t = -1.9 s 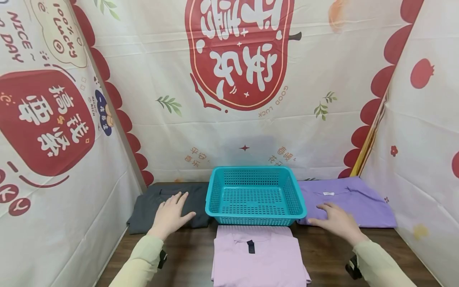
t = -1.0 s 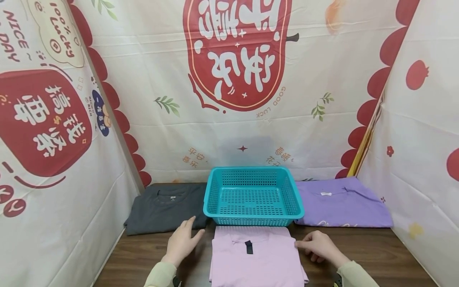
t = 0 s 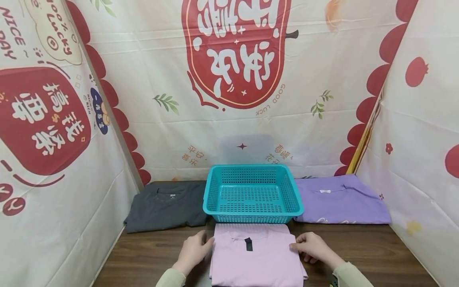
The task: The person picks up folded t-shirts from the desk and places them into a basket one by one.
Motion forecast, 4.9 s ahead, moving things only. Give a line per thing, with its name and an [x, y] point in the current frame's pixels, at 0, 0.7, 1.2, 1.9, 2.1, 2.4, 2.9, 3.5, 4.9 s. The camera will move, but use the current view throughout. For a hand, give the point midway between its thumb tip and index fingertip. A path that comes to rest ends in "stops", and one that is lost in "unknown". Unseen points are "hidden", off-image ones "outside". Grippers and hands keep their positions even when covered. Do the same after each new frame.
folded pink t-shirt: [256, 257] [256, 257] [256, 257] [256, 256] [256, 256] [255, 256] [256, 256] [255, 258] [254, 246]
left hand: [218, 237] [225, 243] [227, 248] [228, 247] [228, 245] [227, 245] [229, 245] [226, 245] [219, 230]
right hand: [300, 248] [297, 249] [296, 249] [295, 245] [295, 243] [295, 245] [294, 245] [296, 244] [298, 230]

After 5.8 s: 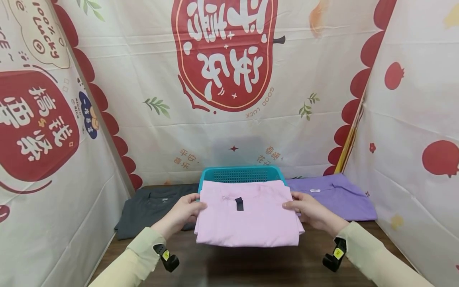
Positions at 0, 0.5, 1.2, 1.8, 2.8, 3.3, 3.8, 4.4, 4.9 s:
folded pink t-shirt: [247, 214] [248, 203] [247, 190] [244, 185] [244, 194] [244, 197] stops
left hand: [214, 202] [216, 193] [219, 182] [220, 177] [225, 184] [227, 187] [228, 188] [226, 191] [225, 193]
right hand: [290, 198] [288, 189] [285, 178] [278, 172] [272, 186] [272, 190] [271, 192] stops

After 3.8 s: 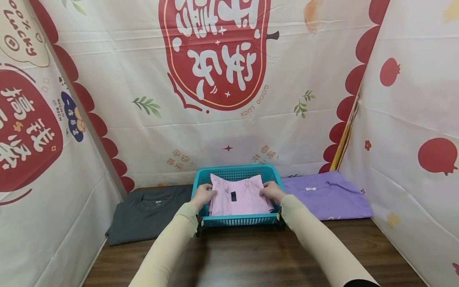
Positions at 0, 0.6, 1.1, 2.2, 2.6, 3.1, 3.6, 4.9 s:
left hand: [223, 189] [221, 192] [219, 194] [221, 193] [207, 178] [160, 184] [133, 208] [140, 235]
right hand: [267, 192] [267, 194] [267, 195] [267, 191] [247, 189] [198, 218] [199, 234] [195, 233]

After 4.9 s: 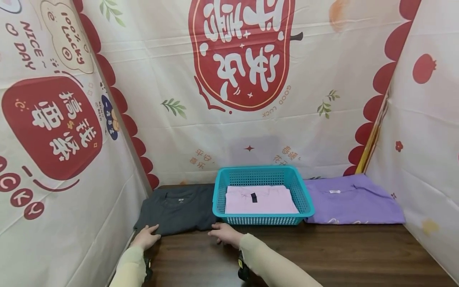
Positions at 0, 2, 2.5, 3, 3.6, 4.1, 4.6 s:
folded dark gray t-shirt: [177, 209] [176, 259] [176, 257] [175, 257] [175, 256] [191, 260] [229, 267]
left hand: [166, 230] [136, 258] [142, 254] [141, 254] unknown
right hand: [217, 231] [228, 266] [224, 253] [224, 246] [221, 254] [238, 259] [278, 265]

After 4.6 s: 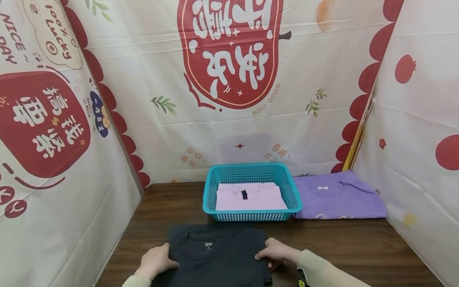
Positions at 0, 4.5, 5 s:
folded dark gray t-shirt: [216, 261] [259, 261] [257, 255]
left hand: [182, 258] [222, 252] [217, 245]

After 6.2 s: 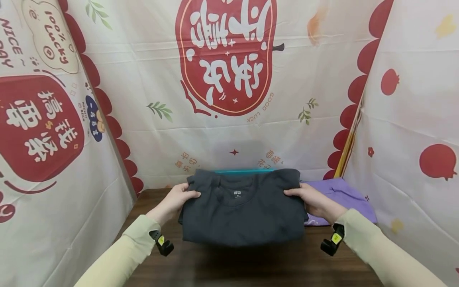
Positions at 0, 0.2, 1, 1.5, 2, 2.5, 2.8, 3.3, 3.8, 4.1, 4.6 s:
folded dark gray t-shirt: [242, 208] [242, 197] [245, 189] [244, 192] [244, 198] [245, 200] stops
left hand: [207, 191] [209, 181] [220, 172] [220, 175] [223, 182] [223, 186] [223, 187] [222, 186] [227, 183] [233, 192] [234, 197]
right hand: [290, 190] [289, 179] [286, 171] [284, 172] [282, 179] [283, 184] [281, 185] [282, 186] [278, 177] [274, 184] [273, 187]

